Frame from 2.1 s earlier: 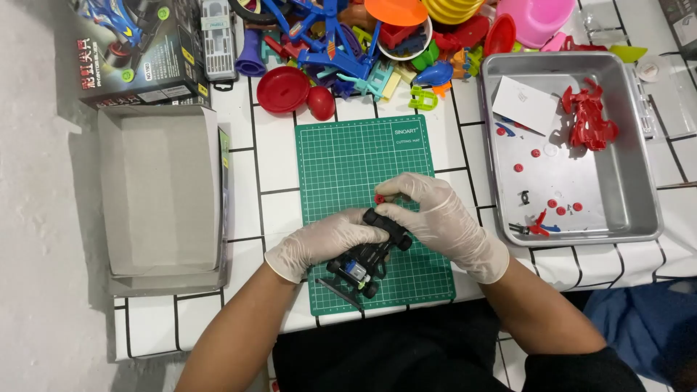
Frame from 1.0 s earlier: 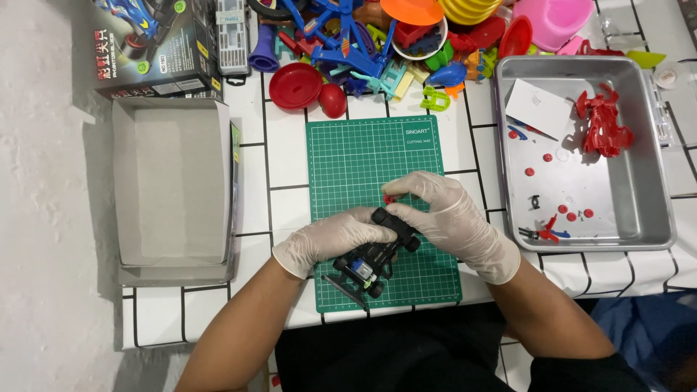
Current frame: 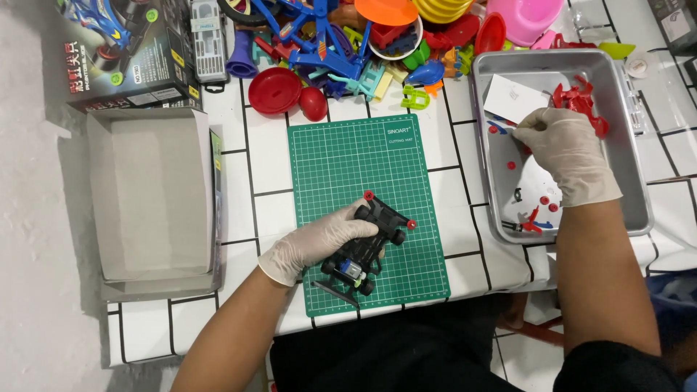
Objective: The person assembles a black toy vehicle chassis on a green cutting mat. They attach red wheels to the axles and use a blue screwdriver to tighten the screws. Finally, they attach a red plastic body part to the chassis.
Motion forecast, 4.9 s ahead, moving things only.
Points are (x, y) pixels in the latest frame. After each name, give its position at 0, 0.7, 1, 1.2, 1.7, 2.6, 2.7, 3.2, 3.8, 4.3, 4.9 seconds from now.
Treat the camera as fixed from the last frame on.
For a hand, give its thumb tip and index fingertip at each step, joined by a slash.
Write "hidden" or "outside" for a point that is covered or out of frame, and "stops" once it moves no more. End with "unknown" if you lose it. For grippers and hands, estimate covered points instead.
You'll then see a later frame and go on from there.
black toy car chassis: (359, 252) (351, 253) (352, 253) (349, 254) (345, 254) (354, 266) (354, 262) stops
small red roller wheel: (369, 195) (362, 196) (359, 195) (359, 196) (358, 196) (367, 211) stops
left hand: (378, 229)/(385, 225) (367, 225)/(380, 213) (368, 223)/(380, 210) (367, 224)/(380, 213) (362, 225)/(370, 198) (375, 248)/(392, 219) (376, 242)/(390, 215) (376, 233)/(386, 204) (378, 233)/(385, 201) (377, 232)/(386, 204) (377, 234)/(387, 210)
right hand: (517, 133)/(519, 136) (532, 125)/(529, 127) (519, 133)/(521, 139) (521, 135)/(520, 141) (520, 129)/(514, 129) (378, 205)/(381, 197) (375, 199)/(377, 197) (369, 197)/(369, 196) (365, 199)/(367, 197) (364, 201)/(366, 199) (366, 205)/(368, 200)

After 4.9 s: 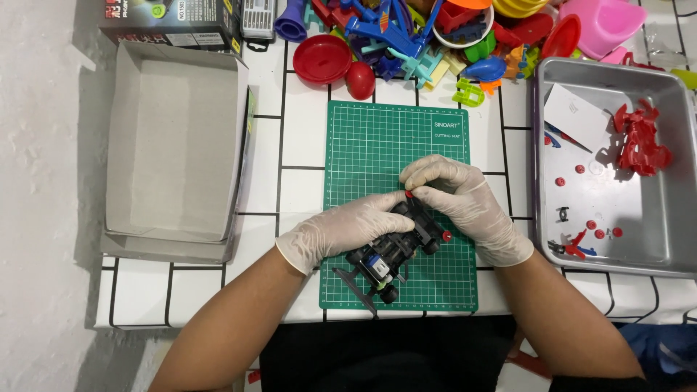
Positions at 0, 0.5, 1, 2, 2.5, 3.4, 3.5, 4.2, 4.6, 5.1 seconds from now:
black toy car chassis: (388, 248) (388, 248) (389, 249) (388, 250) (388, 251) (388, 251) (388, 252) (389, 251) (389, 250) (402, 235)
small red roller wheel: (409, 194) (409, 194) (409, 194) (410, 195) (410, 196) (411, 196) (411, 197) (410, 198) (409, 195) (407, 174)
tiny silver screw: hidden hidden hidden (410, 194) (410, 195) (412, 195) (412, 196) hidden hidden (407, 173)
left hand: (419, 225)/(428, 202) (419, 228)/(429, 206) (421, 227)/(430, 214) (418, 228)/(429, 205) (418, 232)/(428, 205) (418, 234)/(431, 205) (419, 234)/(428, 204) (418, 233)/(431, 211) (418, 234)/(431, 217) (428, 221)/(441, 196)
right hand: (409, 192)/(411, 187) (407, 195)/(411, 189) (406, 196)/(412, 192) (411, 196)/(412, 190) (410, 198)/(412, 191) (413, 199)/(415, 189) (413, 199)/(415, 189) (408, 197)/(411, 195) (407, 195)/(412, 192) (447, 172)/(436, 155)

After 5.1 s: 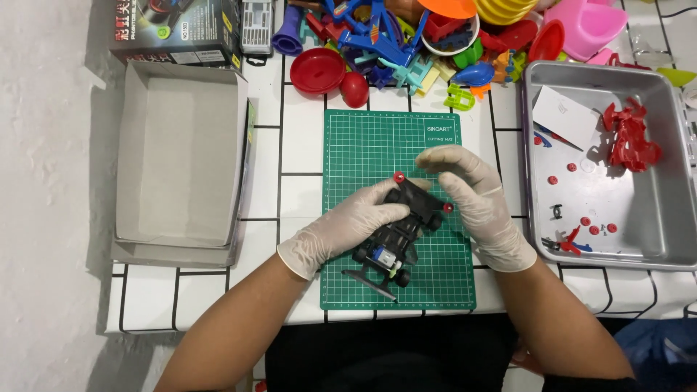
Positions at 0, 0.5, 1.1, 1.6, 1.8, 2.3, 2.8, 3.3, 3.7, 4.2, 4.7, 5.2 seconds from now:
black toy car chassis: (396, 235) (398, 198) (396, 194) (400, 190) (399, 190) (399, 191) (399, 191) (397, 191) (398, 195) (392, 184) stops
small red roller wheel: (399, 176) (366, 153) (366, 147) (373, 140) (372, 139) (372, 140) (371, 140) (371, 142) (367, 147) (350, 147) (344, 148) (343, 149)
tiny silver screw: (399, 175) (366, 152) (366, 147) (373, 140) (372, 139) (372, 140) (371, 140) (371, 142) (367, 147) (350, 147) (344, 148) (343, 149)
left hand: (420, 220)/(432, 196) (402, 180)/(402, 167) (400, 175)/(383, 130) (384, 167)/(366, 129) (385, 169)/(367, 143) (385, 168)/(367, 133) (387, 169)/(366, 144) (393, 171)/(376, 141) (407, 177)/(399, 164) (391, 162)/(386, 151) (377, 166)/(384, 147) (377, 166)/(390, 150)
right hand: (437, 173)/(427, 158) (423, 175)/(440, 129) (415, 178)/(444, 125) (422, 170)/(446, 126) (422, 169)/(445, 131) (420, 169)/(450, 130) (423, 168)/(451, 138) (418, 170)/(439, 129) (417, 167)/(441, 130) (453, 162)/(472, 132) (616, 229)/(611, 223) (596, 234)/(592, 228)

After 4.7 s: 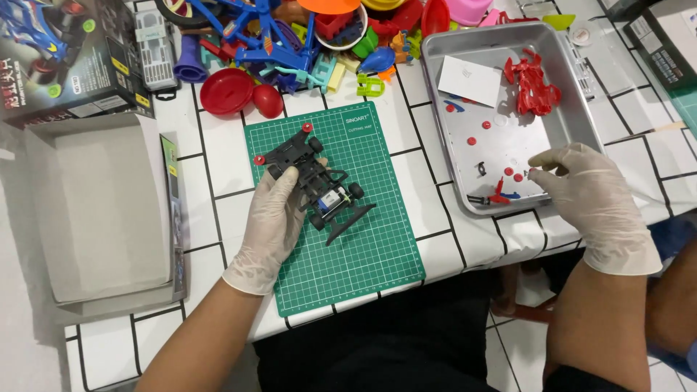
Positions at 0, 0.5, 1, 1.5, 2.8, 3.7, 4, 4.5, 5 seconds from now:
black toy car chassis: (314, 183) (315, 179) (311, 184) (295, 180) (297, 181) (286, 176) (283, 175) (288, 179) (289, 170)
small red roller wheel: (259, 160) (259, 161) (260, 156) (247, 147) (250, 145) (232, 145) (228, 146) (238, 157) (237, 157)
small red roller wheel: (517, 177) (518, 177) (505, 173) (364, 213) (347, 218) (340, 207) (340, 205) (346, 202) (346, 188)
tiny silver screw: (259, 160) (259, 161) (260, 156) (247, 147) (250, 145) (232, 145) (228, 146) (238, 157) (237, 157)
left hand: (294, 169)/(301, 149) (295, 170)/(308, 150) (291, 168)/(307, 155) (271, 158)/(295, 155) (278, 155)/(298, 158) (261, 155)/(284, 148) (256, 156)/(280, 147) (259, 164)/(292, 153) (258, 161)/(290, 148)
right hand: (533, 173)/(530, 168) (524, 181)/(520, 176) (509, 174)/(519, 163) (362, 226)/(357, 207) (348, 225)/(340, 209) (346, 230)/(342, 187) (356, 233)/(362, 221) (507, 192)/(504, 180) (534, 181)/(533, 182)

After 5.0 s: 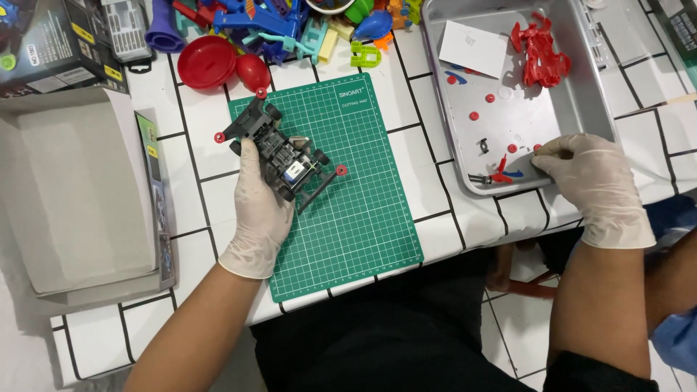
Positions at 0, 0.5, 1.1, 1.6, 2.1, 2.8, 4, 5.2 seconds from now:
tiny silver screw: hidden hidden (532, 150) (425, 149) (354, 145) (347, 164) (341, 165) (339, 170)
left hand: (244, 142)/(278, 126) (282, 152)/(289, 125) (279, 154)/(287, 129) (277, 150)/(283, 130) (290, 157)/(285, 133) (301, 167)/(287, 136) stops
right hand: (539, 160)/(537, 160) (538, 156)/(537, 159) (539, 151)/(535, 155) (431, 154)/(438, 138) (348, 142)/(353, 136) (348, 165)/(349, 159) (344, 165)/(344, 160) (340, 170)/(340, 168)

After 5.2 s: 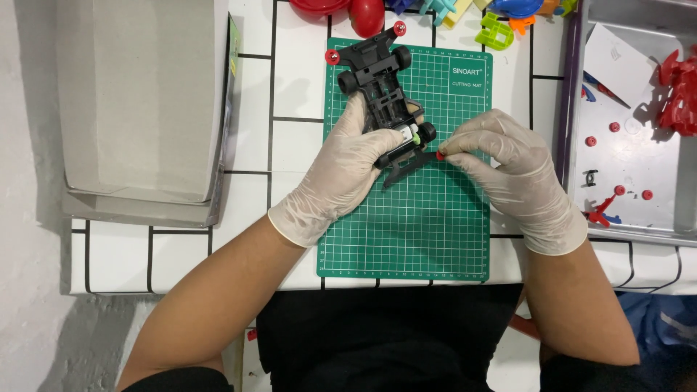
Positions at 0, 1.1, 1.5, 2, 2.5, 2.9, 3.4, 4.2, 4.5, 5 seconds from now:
small red roller wheel: (332, 57) (335, 55) (335, 54) (332, 54) (335, 54) (327, 59) (320, 55) (331, 52) (331, 56) (317, 54)
small red roller wheel: (440, 156) (439, 155) (438, 154) (442, 155) (439, 158) (435, 149) (434, 141) (437, 156) (434, 150) (438, 139)
tiny silver screw: (332, 57) (335, 55) (335, 54) (332, 54) (335, 54) (327, 59) (320, 55) (331, 52) (331, 56) (317, 54)
tiny silver screw: (442, 154) hidden hidden (444, 153) hidden hidden hidden hidden hidden (439, 138)
right hand: (442, 154)/(446, 152) (437, 155)/(443, 151) (437, 154)/(442, 149) (443, 156)/(448, 148) (439, 155)/(445, 152) (436, 145)/(444, 149) (436, 141)/(440, 134) (435, 151)/(439, 150) (434, 145)/(443, 145) (450, 130)/(452, 115)

